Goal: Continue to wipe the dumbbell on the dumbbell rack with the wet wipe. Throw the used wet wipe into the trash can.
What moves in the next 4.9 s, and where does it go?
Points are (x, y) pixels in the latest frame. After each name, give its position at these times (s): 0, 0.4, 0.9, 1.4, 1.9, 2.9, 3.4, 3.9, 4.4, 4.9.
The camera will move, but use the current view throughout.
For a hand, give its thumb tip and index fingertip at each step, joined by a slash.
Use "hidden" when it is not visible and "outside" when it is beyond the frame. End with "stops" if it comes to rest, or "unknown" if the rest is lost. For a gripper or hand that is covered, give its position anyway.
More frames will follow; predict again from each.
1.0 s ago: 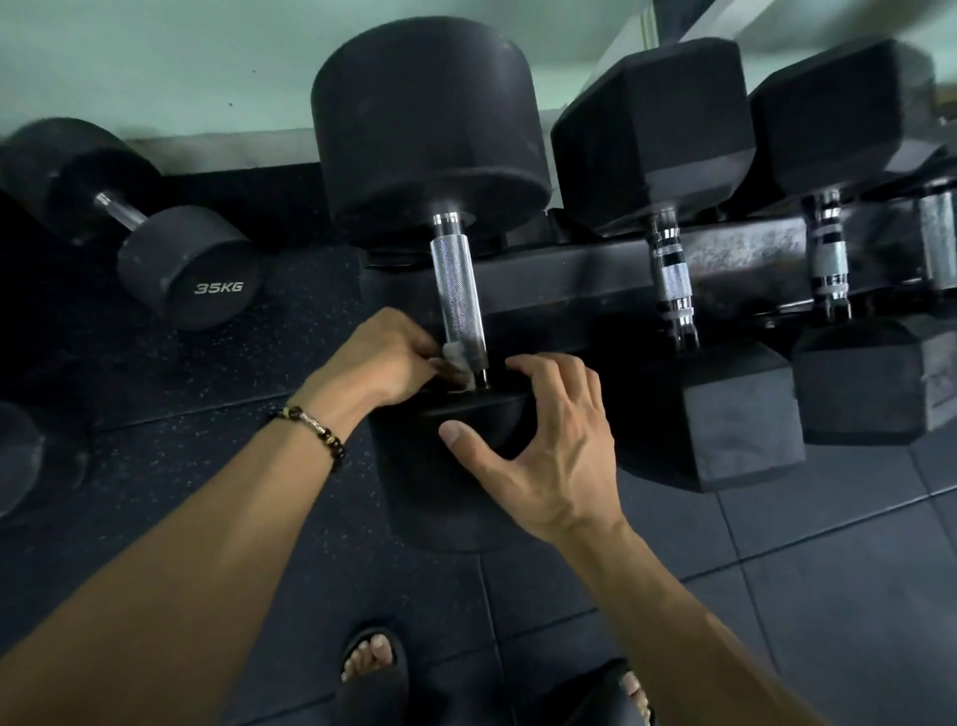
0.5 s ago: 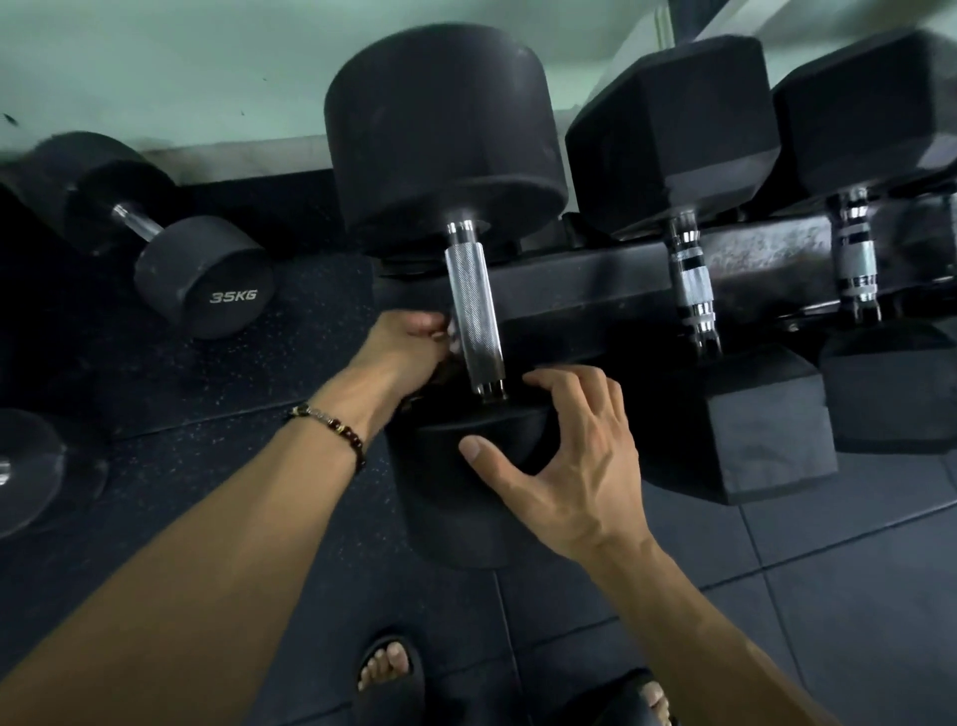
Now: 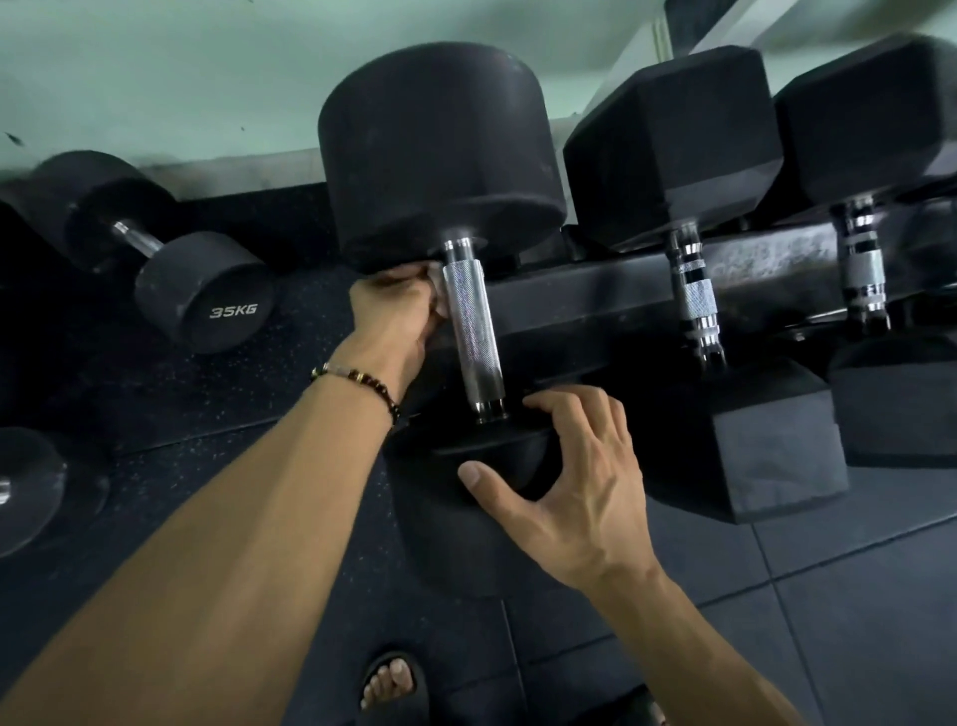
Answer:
white wet wipe: (438, 289) (435, 285) (454, 370) (455, 363) (451, 377) (574, 410) outside outside outside outside
left hand: (435, 307)/(446, 287) (445, 285)/(451, 273) (452, 406)/(467, 398) (452, 375)/(461, 369) (443, 403)/(451, 406) (565, 424)/(585, 395) outside outside outside outside
right hand: (464, 460)/(522, 407) (467, 461)/(525, 410) (467, 461)/(526, 411) (468, 461)/(525, 413) (468, 459)/(527, 413) (558, 452)/(572, 384) outside outside outside outside

